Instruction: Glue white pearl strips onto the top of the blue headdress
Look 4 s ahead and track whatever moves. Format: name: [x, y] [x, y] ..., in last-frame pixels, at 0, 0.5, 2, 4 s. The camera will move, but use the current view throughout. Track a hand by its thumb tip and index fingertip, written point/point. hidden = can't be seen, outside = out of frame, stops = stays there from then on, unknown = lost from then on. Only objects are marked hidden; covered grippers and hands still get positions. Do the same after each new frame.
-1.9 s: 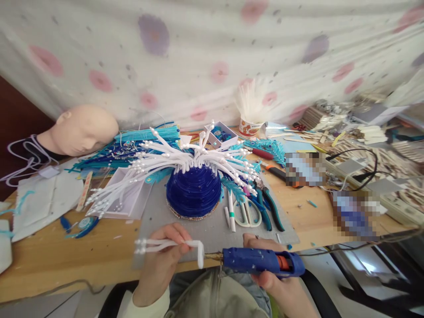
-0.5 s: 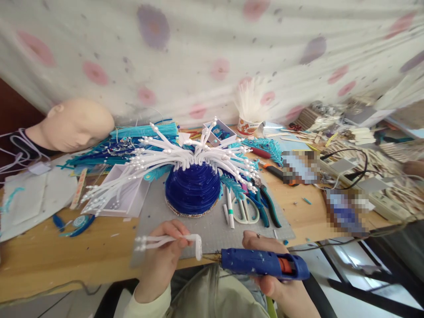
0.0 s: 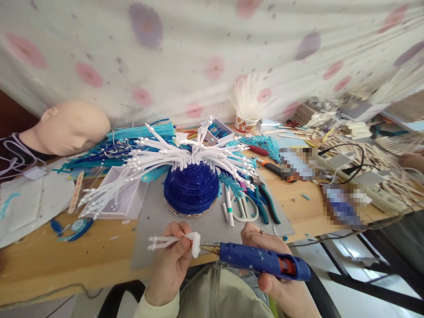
blue hot glue gun: [258, 260] [260, 263] [266, 254] [306, 198]
right hand: [266, 293]/[251, 278] [268, 295]/[262, 278] [284, 287]/[257, 269] [223, 174]/[204, 167]

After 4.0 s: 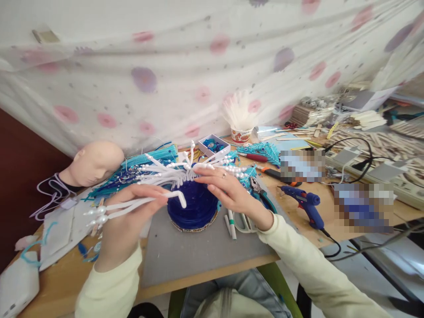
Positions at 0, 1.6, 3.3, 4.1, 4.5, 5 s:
right hand: [208, 188]/[192, 184] [209, 165]/[200, 158] [201, 168]/[203, 168] stops

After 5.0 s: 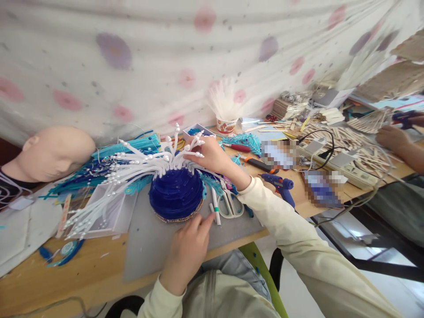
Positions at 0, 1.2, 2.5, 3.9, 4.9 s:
white pen with green band: [216, 208] hidden [165, 162] [176, 144] [182, 142]

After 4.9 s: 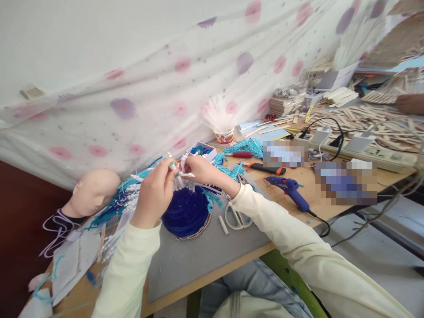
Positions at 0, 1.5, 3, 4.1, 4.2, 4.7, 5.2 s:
white pearl-tipped pipe cleaner strip: [184, 170] [184, 170] [187, 163] [184, 172] [183, 171] [180, 167] [176, 162]
white pen with green band: [174, 167] [169, 170] [172, 166] [195, 166] [188, 168] [188, 180] [184, 171]
left hand: [174, 169]/[178, 166] [171, 174]/[172, 171] [176, 171]/[176, 173] [180, 175]/[191, 162] [180, 172]/[189, 162] [193, 176]/[192, 171] [185, 167]/[182, 173]
right hand: [181, 176]/[182, 175] [180, 177]/[181, 176] [192, 166]/[184, 158] [184, 167]/[183, 171] [183, 169]/[182, 172] [197, 178]/[191, 180] [188, 165]/[187, 168]

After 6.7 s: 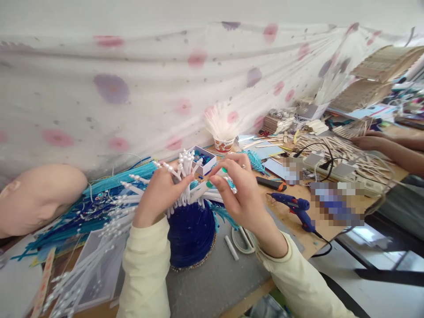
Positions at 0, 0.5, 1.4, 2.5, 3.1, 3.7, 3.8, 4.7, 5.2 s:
white pearl-tipped pipe cleaner strip: [187, 165] [186, 165] [183, 168] [178, 170] [180, 169] [178, 168] [178, 169] [181, 167] [186, 170]
white pen with green band: [209, 185] [211, 181] [210, 182] [213, 176] [219, 174] [207, 174] [208, 178] [207, 175] [216, 179]
right hand: [212, 174]/[210, 183] [217, 169]/[214, 179] [210, 172]/[209, 183] [215, 164]/[213, 174] [221, 163]/[217, 174] [193, 184]/[203, 196] [196, 184]/[204, 195] [196, 178]/[206, 192] [197, 180]/[205, 196]

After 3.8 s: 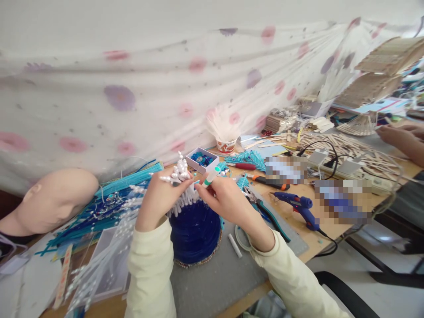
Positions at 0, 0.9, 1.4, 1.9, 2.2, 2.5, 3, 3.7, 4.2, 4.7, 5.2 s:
white pearl-tipped pipe cleaner strip: [182, 170] [184, 169] [189, 171] [193, 173] [196, 172] [193, 171] [193, 170] [217, 177] hidden hidden hidden
white pen with green band: [209, 178] [208, 175] [217, 179] [225, 201] [252, 206] [246, 192] [224, 198] [355, 254] [263, 216] [230, 214] [241, 211]
left hand: [194, 177]/[192, 180] [194, 176]/[194, 178] [196, 178]/[195, 180] [198, 181]/[198, 183] [199, 181]/[198, 180] [201, 178]/[197, 184] [198, 178]/[199, 182] [209, 177]/[211, 159] [201, 240]/[213, 230] [194, 240]/[205, 227] [193, 237]/[205, 232]
right hand: [198, 183]/[206, 194] [198, 178]/[208, 191] [199, 180]/[207, 195] [205, 197]/[210, 206] [230, 196]/[230, 208] [229, 188]/[229, 197] [215, 195]/[213, 203] [328, 239]/[309, 227] [244, 211]/[239, 218] [211, 200]/[217, 218] [225, 196]/[215, 204]

